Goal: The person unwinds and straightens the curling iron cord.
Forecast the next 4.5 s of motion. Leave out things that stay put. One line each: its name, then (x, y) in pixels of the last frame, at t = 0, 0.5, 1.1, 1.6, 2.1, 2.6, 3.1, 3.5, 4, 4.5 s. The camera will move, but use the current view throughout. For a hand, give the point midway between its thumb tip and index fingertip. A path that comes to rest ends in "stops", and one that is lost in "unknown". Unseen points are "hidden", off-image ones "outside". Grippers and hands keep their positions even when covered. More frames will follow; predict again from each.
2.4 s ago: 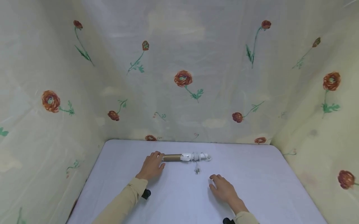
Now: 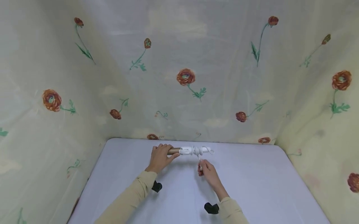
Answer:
white and gold curling iron with cord: (185, 151) (186, 154) (183, 160) (185, 160) (184, 159) (184, 158) (183, 155) (182, 153) (183, 152) (183, 150)
left hand: (184, 149) (182, 151) (180, 156) (182, 155) (182, 155) (183, 154) (182, 152) (181, 150) stops
right hand: (205, 160) (204, 159) (208, 150) (210, 141) (209, 136) (208, 140) (206, 155) (201, 167) (199, 180) (198, 182)

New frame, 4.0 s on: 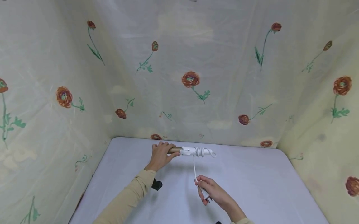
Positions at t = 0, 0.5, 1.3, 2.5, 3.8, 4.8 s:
right hand: (201, 179) (200, 182) (204, 174) (217, 154) (221, 141) (219, 157)

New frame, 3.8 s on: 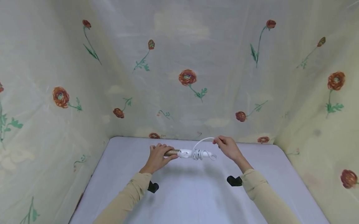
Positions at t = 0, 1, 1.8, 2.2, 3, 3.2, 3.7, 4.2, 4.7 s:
right hand: (219, 139) (217, 154) (211, 166) (208, 173) (205, 173) (205, 173) (209, 166) (213, 156) (217, 151)

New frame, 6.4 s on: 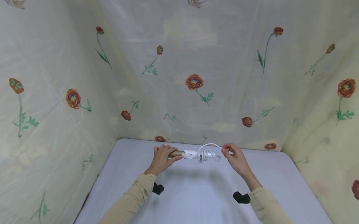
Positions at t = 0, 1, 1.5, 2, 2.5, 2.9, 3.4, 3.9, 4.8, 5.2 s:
right hand: (226, 146) (218, 152) (210, 156) (209, 161) (209, 161) (211, 160) (217, 156) (217, 148) (220, 142) (221, 146)

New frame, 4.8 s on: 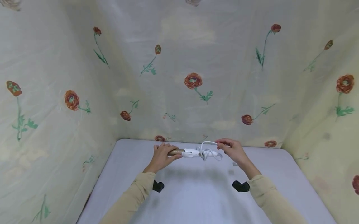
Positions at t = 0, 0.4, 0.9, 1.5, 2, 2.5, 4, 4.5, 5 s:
right hand: (220, 141) (221, 144) (219, 152) (215, 167) (212, 171) (212, 162) (220, 145) (214, 160) (209, 181)

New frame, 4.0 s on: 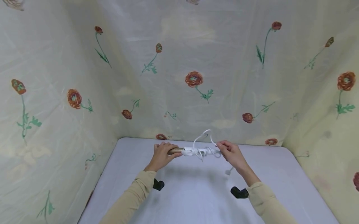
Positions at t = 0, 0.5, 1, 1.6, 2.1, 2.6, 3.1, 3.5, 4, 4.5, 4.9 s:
white and gold curling iron with cord: (188, 151) (188, 149) (188, 147) (189, 147) (189, 147) (187, 144) (189, 151) stops
right hand: (221, 143) (215, 158) (210, 178) (209, 179) (202, 158) (203, 159) (209, 158) (214, 150) (213, 139) (215, 137) (214, 146)

